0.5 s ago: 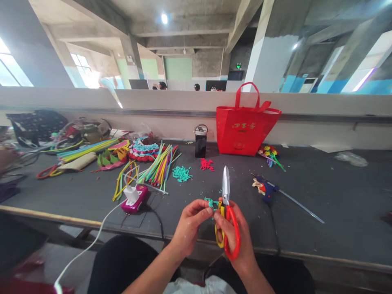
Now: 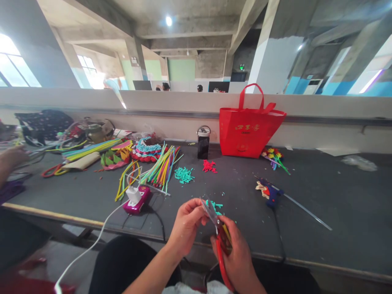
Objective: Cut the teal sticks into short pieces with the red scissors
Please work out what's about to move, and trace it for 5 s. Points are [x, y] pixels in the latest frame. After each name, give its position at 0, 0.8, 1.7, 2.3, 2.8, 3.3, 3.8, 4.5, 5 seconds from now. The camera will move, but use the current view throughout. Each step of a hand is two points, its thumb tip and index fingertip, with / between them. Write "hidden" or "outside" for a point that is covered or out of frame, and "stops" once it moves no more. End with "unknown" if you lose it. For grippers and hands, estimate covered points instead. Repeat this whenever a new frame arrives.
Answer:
red and yellow scissors: [219, 231] [220, 227] [230, 208] [229, 210] [216, 228] [217, 229] [224, 224] [235, 209] [226, 219]
small teal stick: [206, 207] [209, 208] [214, 216] [215, 211] [209, 206] [210, 206] [212, 207] [212, 212] [212, 211]
left hand: [209, 207]/[208, 211] [212, 206]/[211, 209] [215, 217]/[214, 208] [214, 215]/[214, 219] [209, 204]/[209, 209] [212, 206]/[211, 211] [213, 208]/[211, 212] [212, 214]/[211, 215] [211, 211]/[210, 215]
right hand: [216, 238]/[218, 219] [216, 233]/[220, 220] [220, 211]/[223, 201] [220, 212]/[225, 203] [211, 233]/[215, 214] [213, 232]/[215, 216] [216, 224]/[219, 214] [222, 209]/[228, 198] unknown

